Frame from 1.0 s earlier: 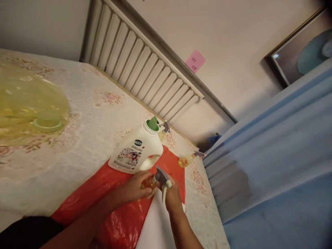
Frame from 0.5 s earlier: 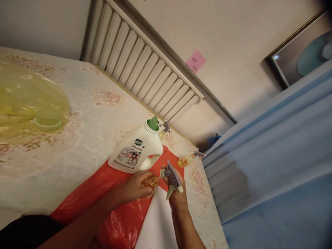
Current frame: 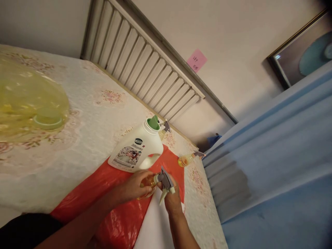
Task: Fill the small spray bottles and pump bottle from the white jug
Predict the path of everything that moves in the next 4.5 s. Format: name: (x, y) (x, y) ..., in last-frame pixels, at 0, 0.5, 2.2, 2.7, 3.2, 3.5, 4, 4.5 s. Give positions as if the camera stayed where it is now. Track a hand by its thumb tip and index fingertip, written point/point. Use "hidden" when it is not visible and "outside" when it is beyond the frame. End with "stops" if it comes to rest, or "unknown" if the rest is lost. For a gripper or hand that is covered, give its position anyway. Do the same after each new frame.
gray and pale green trigger spray head: (165, 181) (161, 181) (160, 177) stops
left hand: (148, 189)/(154, 175) (149, 190)/(155, 177) (156, 185)/(157, 180) (157, 184)/(156, 178) (155, 187)/(156, 180) (153, 188)/(157, 178) (154, 184)/(155, 180) unknown
right hand: (157, 183)/(159, 174) (156, 183)/(156, 181) (157, 185)/(162, 172) (156, 180)/(160, 182) (154, 185)/(154, 178) (154, 184)/(154, 177) (153, 181)/(156, 184) (154, 183)/(154, 181)

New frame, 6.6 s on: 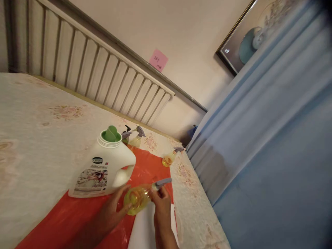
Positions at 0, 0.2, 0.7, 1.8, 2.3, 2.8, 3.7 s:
small yellow transparent spray bottle: (137, 199) (160, 184) (169, 170) (157, 158) stops
gray and pale green trigger spray head: (162, 183) (178, 173) (180, 160) (167, 147) stops
small yellow transparent spray bottle: (135, 143) (135, 143) (135, 143) (135, 143) (135, 143) (135, 145) (139, 200)
gray and pale green trigger spray head: (140, 131) (140, 131) (140, 131) (140, 131) (140, 131) (143, 134) (163, 179)
left hand: (128, 202)/(129, 186) (129, 202)/(130, 188) (129, 203)/(131, 193) (129, 208)/(133, 199) unknown
right hand: (151, 188)/(151, 188) (170, 177)/(170, 178) (175, 161)/(178, 159) (163, 148)/(166, 147) (144, 144)/(147, 142) (141, 138)/(144, 137) (154, 187)/(153, 186)

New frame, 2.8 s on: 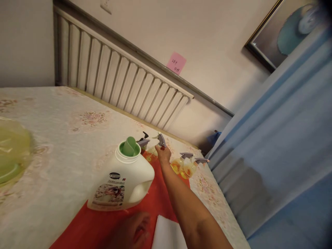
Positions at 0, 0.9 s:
small yellow transparent spray bottle: (153, 153) (161, 230)
gray and pale green trigger spray head: (161, 140) (190, 205)
left hand: (145, 235)/(152, 221) (153, 241)/(150, 199)
right hand: (159, 144)/(162, 143) (178, 212)/(174, 207)

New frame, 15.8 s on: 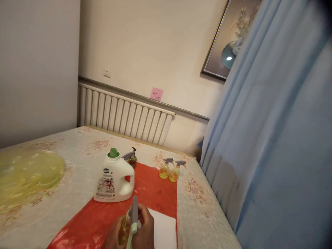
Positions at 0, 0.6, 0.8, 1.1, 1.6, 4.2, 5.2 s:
small yellow transparent spray bottle: hidden (126, 232) (125, 233) (126, 218) (127, 203) (125, 207) (119, 213)
gray and pale green trigger spray head: (135, 216) (180, 199) (177, 200) (170, 196) (163, 178) (135, 196) (135, 196)
white jug with green spout: (114, 179) (114, 179) (114, 179) (114, 179) (114, 179) (155, 203) (144, 220)
right hand: (131, 222)/(130, 210) (174, 196)/(176, 195) (173, 197)/(175, 199) (167, 191)/(170, 195) (163, 182)/(164, 179) (165, 194)/(174, 200) (158, 213)/(165, 225)

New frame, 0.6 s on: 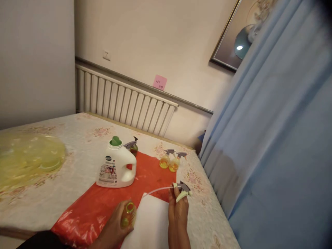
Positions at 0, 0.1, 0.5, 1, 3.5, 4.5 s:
small yellow transparent spray bottle: (128, 215) (127, 216) (128, 203) (129, 189) (127, 193) (121, 198)
gray and pale green trigger spray head: (182, 189) (179, 190) (171, 184) (165, 168) (137, 184) (137, 184)
white jug with green spout: (116, 166) (116, 166) (116, 166) (116, 166) (158, 191) (147, 206)
left hand: (128, 224)/(131, 201) (125, 227)/(130, 202) (131, 210)/(131, 190) (129, 197)/(131, 180) (122, 204)/(132, 183) (121, 201)/(132, 188)
right hand: (175, 185)/(177, 184) (174, 186)/(176, 188) (168, 180)/(170, 184) (164, 171)/(165, 168) (168, 183)/(176, 189) (162, 201)/(168, 212)

